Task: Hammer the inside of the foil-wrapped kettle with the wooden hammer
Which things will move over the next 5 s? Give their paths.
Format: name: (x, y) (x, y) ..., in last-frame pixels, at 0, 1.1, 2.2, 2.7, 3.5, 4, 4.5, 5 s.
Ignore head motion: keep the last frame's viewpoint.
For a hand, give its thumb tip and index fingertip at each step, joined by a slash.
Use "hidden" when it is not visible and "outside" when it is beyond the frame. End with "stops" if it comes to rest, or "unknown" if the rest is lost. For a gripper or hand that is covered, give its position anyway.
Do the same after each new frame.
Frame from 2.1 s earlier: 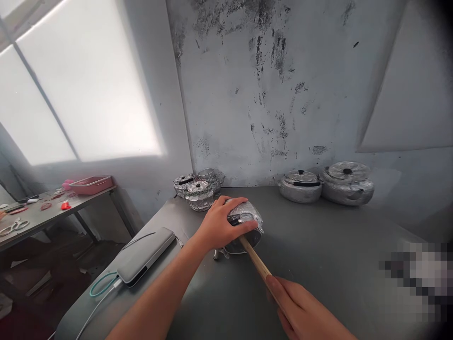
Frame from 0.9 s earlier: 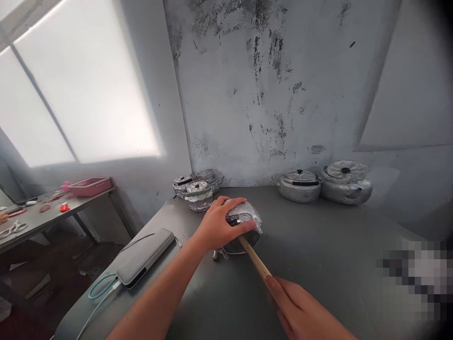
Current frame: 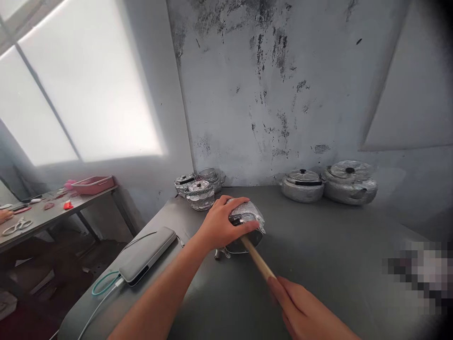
foil-wrapped kettle: (243, 227) (238, 223) (219, 220) (216, 232) (216, 242) (219, 248) stops
wooden-handled hammer: (265, 270) (267, 261) (304, 205) (289, 232) (271, 244) (263, 242) (260, 244) (261, 245)
left hand: (257, 224)/(250, 201) (248, 216)/(245, 198) (218, 198)/(211, 198) (226, 209)/(223, 203) (236, 215)/(226, 212) (248, 220)/(227, 226) (246, 224)/(230, 228) (246, 225)/(229, 229)
right hand: (260, 277)/(272, 307) (274, 270)/(287, 306) (311, 218)/(328, 232) (297, 239)/(325, 251) (283, 246)/(309, 256) (275, 249)/(288, 249) (273, 250)/(288, 256) (272, 251)/(288, 254)

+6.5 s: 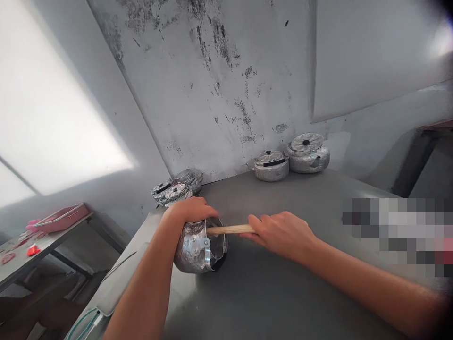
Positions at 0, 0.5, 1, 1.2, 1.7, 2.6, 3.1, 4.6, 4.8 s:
left hand: (221, 216)/(204, 223) (221, 216)/(206, 223) (221, 215)/(206, 225) (219, 216)/(208, 225) (219, 215)/(211, 222) (220, 216)/(210, 223) (217, 214)/(211, 223) (215, 213)/(216, 217) (214, 212)/(215, 218)

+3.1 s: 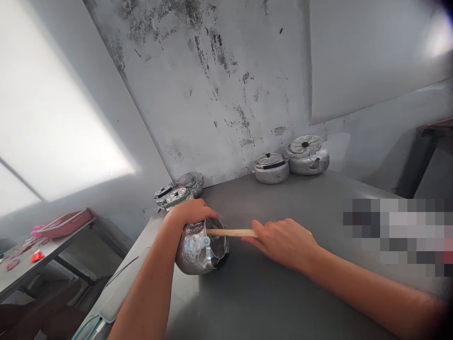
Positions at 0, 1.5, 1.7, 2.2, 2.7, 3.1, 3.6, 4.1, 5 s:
wooden-handled hammer: (240, 232) (241, 231) (241, 236) (242, 230) (240, 232) (241, 228) (241, 237) (243, 231) (248, 228)
left hand: (217, 218)/(211, 227) (215, 216)/(217, 221) (215, 216)/(215, 222) (218, 217)/(210, 224) (216, 215)/(214, 222) (215, 216)/(213, 223) (219, 215)/(214, 223) (215, 216)/(218, 221) (207, 217)/(216, 222)
right hand: (246, 235)/(263, 236) (247, 234)/(264, 237) (245, 236)/(261, 237) (246, 233)/(262, 236) (246, 236)/(261, 237) (247, 235)/(263, 236) (244, 239)/(261, 238) (246, 235)/(264, 237) (259, 229)/(276, 228)

